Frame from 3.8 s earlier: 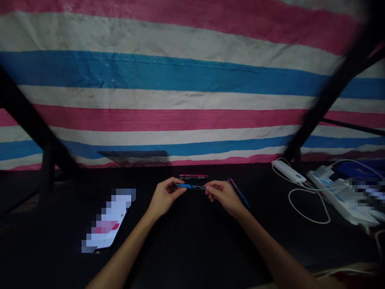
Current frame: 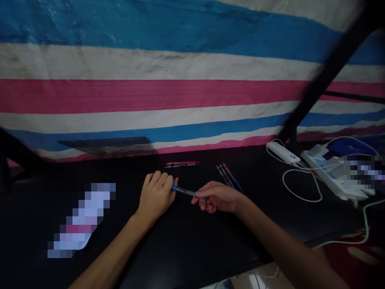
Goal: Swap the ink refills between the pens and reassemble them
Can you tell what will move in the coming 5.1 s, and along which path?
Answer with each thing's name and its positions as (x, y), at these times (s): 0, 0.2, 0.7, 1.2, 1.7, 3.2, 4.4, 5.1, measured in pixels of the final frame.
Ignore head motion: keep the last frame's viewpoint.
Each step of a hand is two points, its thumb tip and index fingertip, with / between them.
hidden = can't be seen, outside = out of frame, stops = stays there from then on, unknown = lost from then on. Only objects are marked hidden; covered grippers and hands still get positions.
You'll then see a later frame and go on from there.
blue retractable pen: (188, 192) (187, 193) (187, 183) (192, 176) (186, 176) (192, 174) (188, 173) (187, 175)
left hand: (174, 182)/(170, 187) (174, 183)/(170, 191) (175, 185)/(172, 185) (174, 179)/(174, 182) (175, 179)/(174, 173) stops
right hand: (195, 194)/(193, 203) (194, 195)/(193, 202) (196, 185)/(191, 182) (202, 178)/(198, 172) (203, 173)/(203, 179) (204, 176)/(206, 172) (204, 172)/(204, 168) (202, 177)/(203, 174)

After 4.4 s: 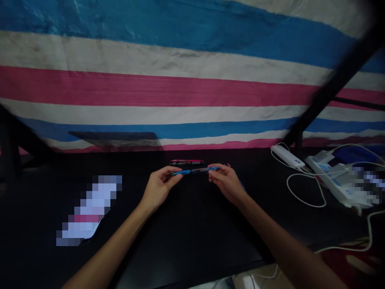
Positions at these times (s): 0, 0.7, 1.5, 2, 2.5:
right hand: (211, 171)/(210, 166) (209, 175)/(210, 172) (211, 169)/(210, 178) (206, 177)/(206, 177) (206, 175)/(207, 183)

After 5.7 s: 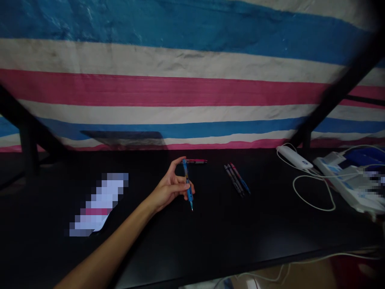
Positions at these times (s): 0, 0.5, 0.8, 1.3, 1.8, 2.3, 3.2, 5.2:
blue retractable pen: (188, 185) (184, 182) (184, 184) (184, 185) (193, 185) (210, 164) (243, 167) (237, 181)
gray retractable pen: (191, 163) (191, 163) (191, 163) (191, 163) (191, 163) (191, 163) (191, 163) (185, 169)
left hand: (190, 186)/(186, 158) (188, 182)/(183, 155) (188, 185)/(183, 155) (187, 186)/(184, 156) (198, 191)/(188, 160) (196, 185)/(199, 178) (186, 174)/(187, 166) (180, 174)/(182, 173)

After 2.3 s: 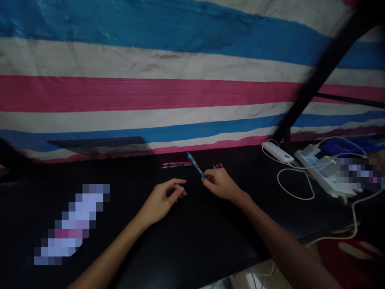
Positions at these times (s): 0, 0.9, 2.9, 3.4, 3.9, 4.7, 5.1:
blue retractable pen: (197, 166) (230, 166) (224, 181) stops
gray retractable pen: (176, 167) (176, 167) (170, 175) (160, 176) (166, 180) (177, 175) (179, 181)
left hand: (183, 190)/(187, 181) (173, 178)/(175, 170) (167, 180)/(169, 178) (166, 175)/(166, 174) (170, 179)/(170, 175) (168, 179)/(167, 175) (172, 185)/(170, 185)
right hand: (205, 179)/(208, 184) (233, 170)/(235, 176) unknown

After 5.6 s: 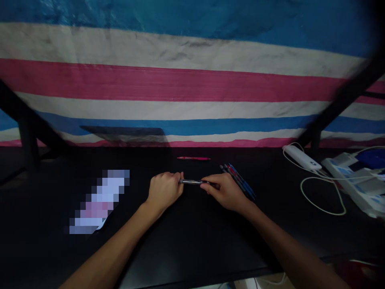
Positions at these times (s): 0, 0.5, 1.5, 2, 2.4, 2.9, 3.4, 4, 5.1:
gray retractable pen: (191, 182) (190, 183) (196, 167) (198, 168) (198, 169) (202, 168) (202, 163) (201, 163) (200, 168)
left hand: (183, 176)/(176, 183) (183, 184)/(179, 193) (182, 170)/(182, 165) (184, 171)/(183, 167) (185, 171)/(183, 167) (185, 169)/(184, 173) (181, 168)/(179, 164) (181, 167)/(179, 163) (185, 173)/(183, 168)
right hand: (201, 185)/(200, 188) (206, 184)/(196, 181) (214, 165)/(210, 171) (212, 168)/(208, 168) (212, 167)/(209, 170) (214, 170)/(215, 163) (220, 165)/(223, 156) (221, 164)/(227, 153) (213, 172)/(214, 160)

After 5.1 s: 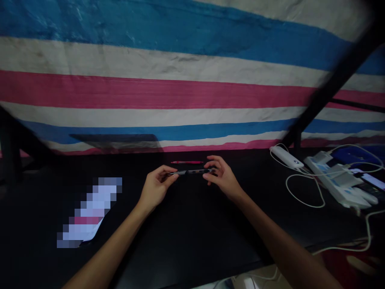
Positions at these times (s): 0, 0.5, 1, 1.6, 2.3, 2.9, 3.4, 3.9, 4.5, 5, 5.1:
gray retractable pen: (194, 172) (192, 173) (192, 174) (193, 171) (193, 176) (198, 178) (203, 176) (221, 178) (222, 182) (222, 179) (223, 177)
left hand: (179, 177)/(177, 172) (180, 177)/(178, 172) (180, 176)/(178, 172) (178, 173)/(177, 172) (182, 178)/(180, 177) (184, 182)/(185, 185) (194, 189)/(195, 187) (195, 192)/(197, 191) (190, 189)/(193, 191) stops
right hand: (205, 175)/(206, 163) (203, 176)/(203, 170) (204, 173)/(203, 180) (202, 179)/(203, 166) (206, 172)/(209, 182) (208, 173)/(217, 181) (211, 163)/(206, 171) (233, 155)/(228, 166) (232, 159)/(233, 169) (234, 159)/(234, 166) (235, 158)/(234, 166)

